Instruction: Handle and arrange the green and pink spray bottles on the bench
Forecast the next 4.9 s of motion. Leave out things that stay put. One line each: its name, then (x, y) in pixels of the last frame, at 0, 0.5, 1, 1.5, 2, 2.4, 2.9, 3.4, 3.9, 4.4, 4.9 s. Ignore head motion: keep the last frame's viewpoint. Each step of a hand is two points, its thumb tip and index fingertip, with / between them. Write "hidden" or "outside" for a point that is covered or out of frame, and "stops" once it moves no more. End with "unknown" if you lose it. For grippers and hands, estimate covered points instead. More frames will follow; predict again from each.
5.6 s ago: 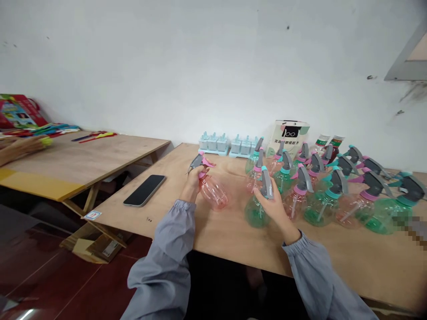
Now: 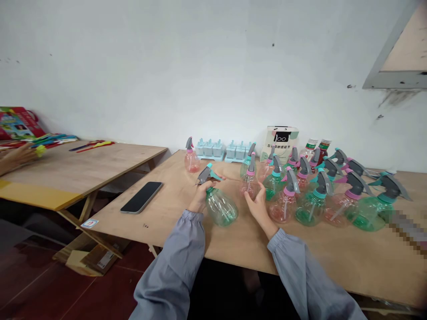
green spray bottle: (220, 204) (178, 185) (173, 186) (180, 170) stops
pink spray bottle: (250, 188) (250, 187) (250, 186) (246, 189) (244, 190) (233, 197) (214, 200) (212, 203) (213, 204) stops
green spray bottle: (245, 169) (245, 169) (245, 169) (245, 169) (245, 169) (245, 169) (245, 169) (244, 170) (240, 193) stops
left hand: (215, 183)/(217, 179) (186, 166)/(185, 161) (177, 182)/(162, 173) (183, 173)/(175, 167) (186, 167)/(172, 162) (240, 192)/(232, 167) (214, 178)/(215, 169) (208, 183)/(214, 173) (205, 182)/(207, 179) (206, 182)/(210, 178) (207, 181)/(212, 175)
right hand: (246, 192)/(257, 182) (245, 190)/(258, 181) (243, 190)/(256, 181) (239, 195)/(252, 184) (236, 197)/(251, 184) (224, 210)/(237, 190) (233, 177)/(245, 170) (239, 170)/(252, 161) (239, 193)/(251, 179) stops

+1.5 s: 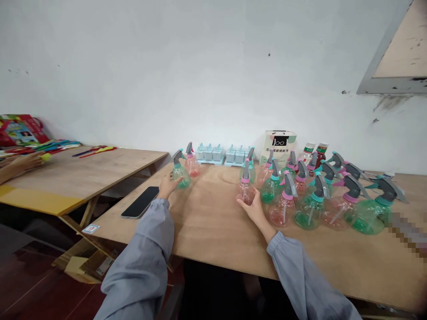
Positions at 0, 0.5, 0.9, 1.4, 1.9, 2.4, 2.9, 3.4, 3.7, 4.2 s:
pink spray bottle: (246, 193) (243, 194) (232, 202) (214, 205) (212, 207) (212, 208) (213, 211) (213, 210) (215, 208) hidden
green spray bottle: (249, 172) (249, 172) (249, 172) (249, 172) (243, 174) (239, 197) stops
left hand: (183, 177)/(176, 172) (187, 172)/(172, 167) (239, 196)/(231, 172) (214, 183)/(215, 174) (207, 188)/(213, 177) (205, 187)/(207, 184) (206, 187)/(209, 182) stops
right hand: (238, 199)/(252, 188) (235, 202)/(250, 188) (223, 214)/(236, 194) (232, 181)/(244, 174) (239, 174)/(251, 165) (238, 197)/(250, 183) stops

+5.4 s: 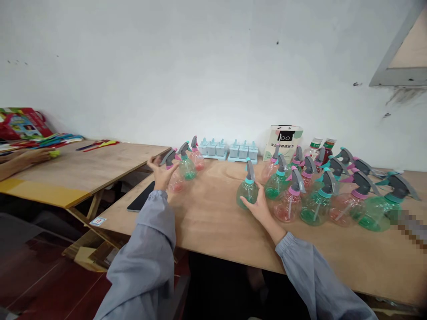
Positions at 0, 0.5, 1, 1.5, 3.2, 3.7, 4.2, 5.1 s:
green spray bottle: (248, 194) (244, 196) (239, 198) (234, 204) (232, 203) (170, 201) (160, 196) (160, 194)
pink spray bottle: (288, 206) (288, 206) (291, 207) (258, 195) (258, 190) (259, 189) (259, 190) (255, 193)
left hand: (177, 162)/(155, 157) (254, 185)/(244, 169) (238, 181)/(237, 169) (228, 183)/(232, 173) (223, 179)/(225, 176) (170, 174)/(166, 173) (159, 173)/(155, 173) unknown
right hand: (242, 196)/(253, 182) (236, 202)/(247, 184) (289, 198)/(307, 186) (254, 196)/(260, 181) (255, 194)/(263, 178) (253, 195)/(264, 178) (252, 195)/(263, 180) (246, 200)/(258, 183)

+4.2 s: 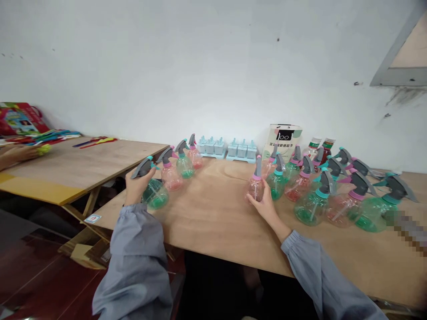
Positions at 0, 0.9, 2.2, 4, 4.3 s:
pink spray bottle: (256, 188) (252, 192) hidden (216, 189) (208, 185)
green spray bottle: (276, 184) (276, 184) (267, 187) (264, 187) (262, 188)
right hand: (248, 194)/(261, 178) (242, 199)/(256, 182) (261, 187)/(273, 175) (259, 189)/(270, 176) (259, 190)/(269, 176)

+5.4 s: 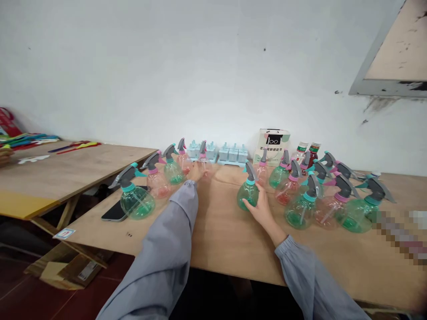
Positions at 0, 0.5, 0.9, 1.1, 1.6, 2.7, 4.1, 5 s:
green spray bottle: (248, 196) (247, 195) (237, 201) (230, 204) (227, 205) (229, 217) (225, 210) (191, 190)
pink spray bottle: (262, 173) (262, 173) (262, 173) (262, 173) (261, 172) (256, 188) stops
right hand: (245, 198)/(254, 183) (242, 199)/(254, 182) (229, 212)/(241, 191) (243, 195)/(253, 183) (252, 176)/(267, 171) (247, 194)/(262, 183) stops

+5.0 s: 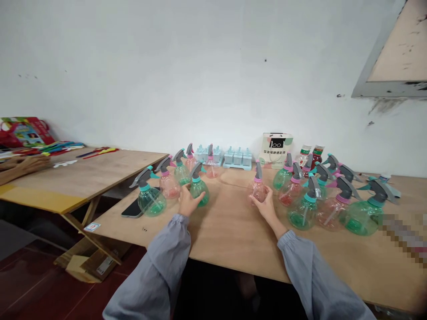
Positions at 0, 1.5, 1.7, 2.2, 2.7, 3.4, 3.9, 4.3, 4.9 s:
green spray bottle: (198, 192) (205, 177) stops
pink spray bottle: (259, 191) (225, 208) (225, 209) (229, 212) (233, 215) (231, 213) (230, 211) (197, 194) (196, 191)
green spray bottle: (303, 212) (301, 212) (284, 212) (261, 195) stops
left hand: (205, 191)/(191, 181) (234, 185)/(235, 182) (232, 183)/(233, 181) (226, 190)/(227, 186) (225, 189)/(229, 185) (222, 187)/(226, 184) (222, 185)/(225, 183) (203, 174)/(199, 177) (201, 172)/(197, 170)
right hand: (250, 196)/(264, 186) (302, 206)/(320, 198) (279, 208)/(293, 198) (258, 193)/(267, 183) stops

